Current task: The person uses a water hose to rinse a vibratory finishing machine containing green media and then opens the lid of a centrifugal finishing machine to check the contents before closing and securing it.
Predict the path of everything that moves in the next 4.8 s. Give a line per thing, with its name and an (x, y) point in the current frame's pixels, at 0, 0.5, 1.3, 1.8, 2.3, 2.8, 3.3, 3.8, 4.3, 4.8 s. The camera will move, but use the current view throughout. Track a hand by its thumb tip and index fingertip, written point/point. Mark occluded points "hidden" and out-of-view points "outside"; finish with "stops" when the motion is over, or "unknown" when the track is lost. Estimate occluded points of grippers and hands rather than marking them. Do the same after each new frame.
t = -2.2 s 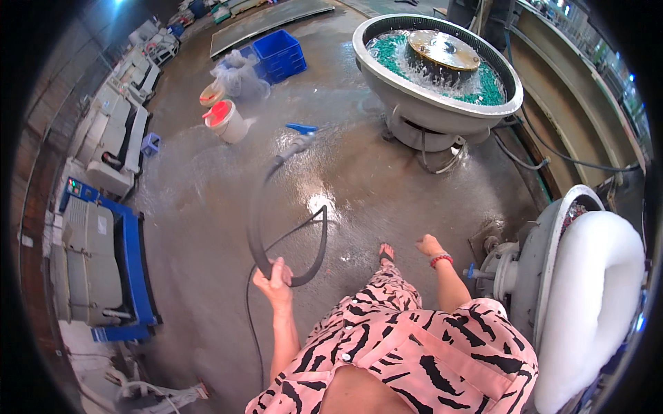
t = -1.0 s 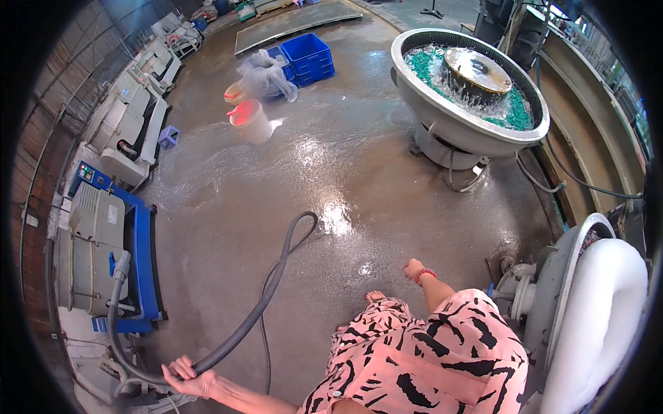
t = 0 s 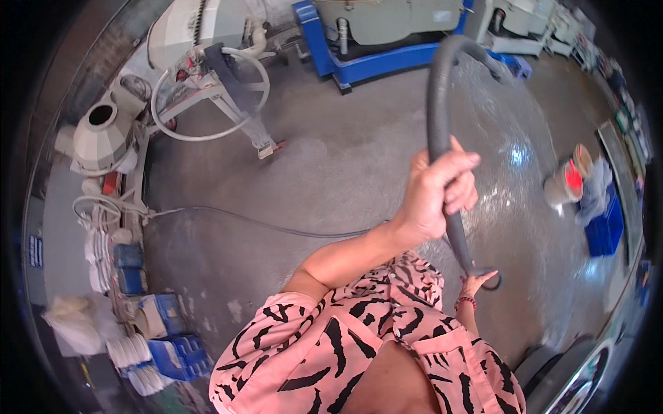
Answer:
dark rubber water hose with blue valve: (454, 226) (390, 145) (233, 135) (215, 83) (222, 133) (292, 116) (292, 116) (292, 116) hidden hidden
left hand: (469, 148)/(456, 166) outside (185, 8)/(184, 13) (165, 35)/(165, 36) (162, 111)/(163, 113) (157, 37)/(150, 38) outside (330, 40)/(328, 39) (336, 59)/(334, 59) (339, 59)/(338, 60)
right hand: (469, 264)/(494, 267) (460, 127)/(471, 128) (310, 66)/(314, 59) (429, 127)/(429, 126) (411, 85)/(408, 84) outside outside outside outside outside

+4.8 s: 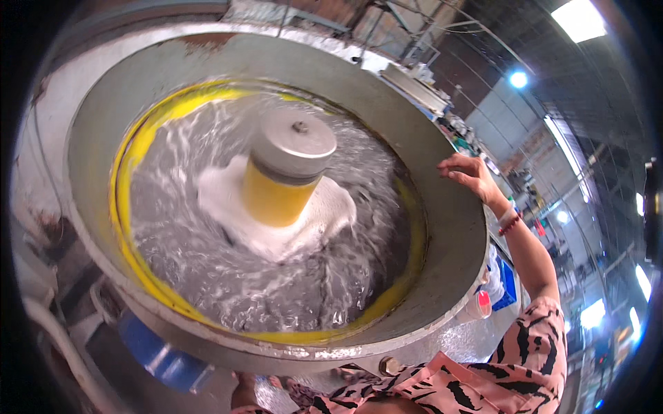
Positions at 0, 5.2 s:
left hand: (254, 361)/(246, 355) (425, 401)/(420, 403)

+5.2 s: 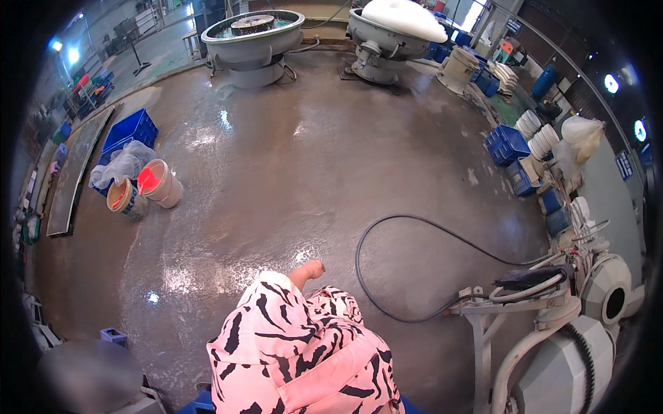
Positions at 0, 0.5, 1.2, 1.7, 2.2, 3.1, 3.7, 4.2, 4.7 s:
left hand: (321, 272)/(324, 271) (318, 261)/(317, 261) (315, 243)/(316, 243) (356, 231)/(355, 234) (378, 270)/(377, 272) (402, 347)/(401, 349) (403, 346)/(398, 340) (397, 354)/(400, 356) (386, 316)/(391, 318)

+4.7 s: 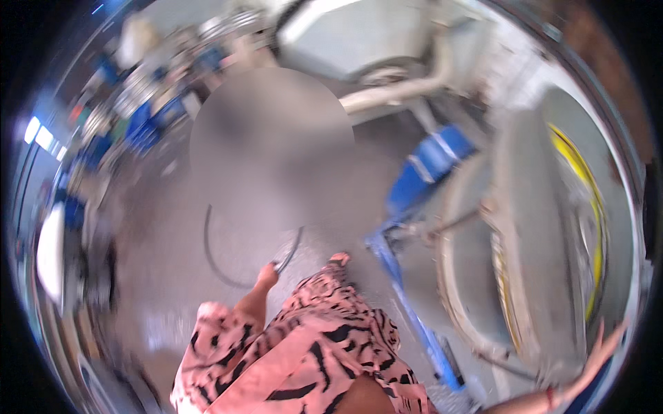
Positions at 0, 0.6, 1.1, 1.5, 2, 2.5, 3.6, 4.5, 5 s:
left hand: (274, 272)/(278, 264) (289, 250)/(293, 240) (290, 252)/(294, 241) (289, 248)/(293, 239) (287, 254)/(290, 244) (274, 268)/(275, 257) (239, 327)/(238, 323) (258, 311)/(256, 308) (283, 308)/(280, 308)
right hand: (609, 326)/(626, 318) (595, 319)/(628, 309) (607, 312)/(628, 309) (607, 311)/(628, 309) (601, 316)/(629, 308) (612, 316)/(629, 316) (221, 136)/(216, 121) (229, 94)/(236, 95) (233, 102)/(236, 105)

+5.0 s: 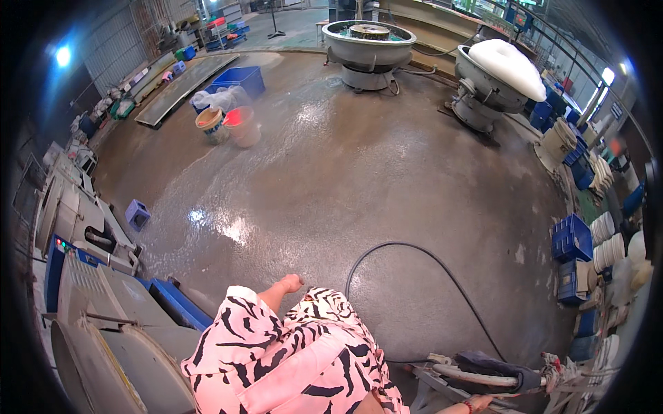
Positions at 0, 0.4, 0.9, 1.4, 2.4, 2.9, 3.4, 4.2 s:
dark rubber water hose with blue valve: (396, 243) (396, 243) (396, 243) (396, 243) (393, 226) (393, 217) (308, 380) outside
left hand: (298, 286)/(303, 283) (308, 280)/(313, 279) (309, 285)/(311, 283) (328, 286)/(330, 284) (308, 251)/(310, 253) (314, 234)/(316, 236) (374, 251)/(378, 257) (177, 317)/(185, 357)
right hand: (495, 391)/(492, 390) (498, 393)/(491, 392) (525, 397)/(515, 398) outside (500, 346)/(500, 349) (465, 404)/(473, 408) (305, 365)/(315, 397) (127, 323)/(86, 357)

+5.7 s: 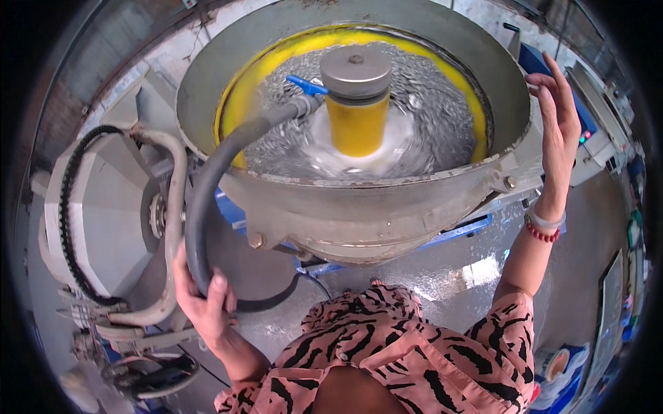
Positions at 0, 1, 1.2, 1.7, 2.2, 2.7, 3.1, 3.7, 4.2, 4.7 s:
dark rubber water hose with blue valve: (197, 243) (207, 191) (206, 193) (212, 139) (290, 87) (298, 82) (275, 105) (238, 149) (209, 191) (217, 195)
left hand: (220, 274)/(192, 241) (218, 187)/(200, 173) (216, 194)/(209, 176) (214, 190)/(194, 174) (280, 158)/(264, 139) (295, 146)/(278, 127) (308, 135)/(290, 115) (277, 128)/(259, 110) (222, 189)/(206, 165) (232, 187)/(212, 160)
right hand: (544, 91)/(545, 61) (525, 56)/(503, 37) (525, 54)/(502, 36) (501, 51)/(495, 37) (495, 49)/(491, 36) (490, 48)/(486, 36) (480, 47)/(479, 34) (449, 46)/(455, 28) (488, 73)/(481, 48) (491, 77)/(483, 49)

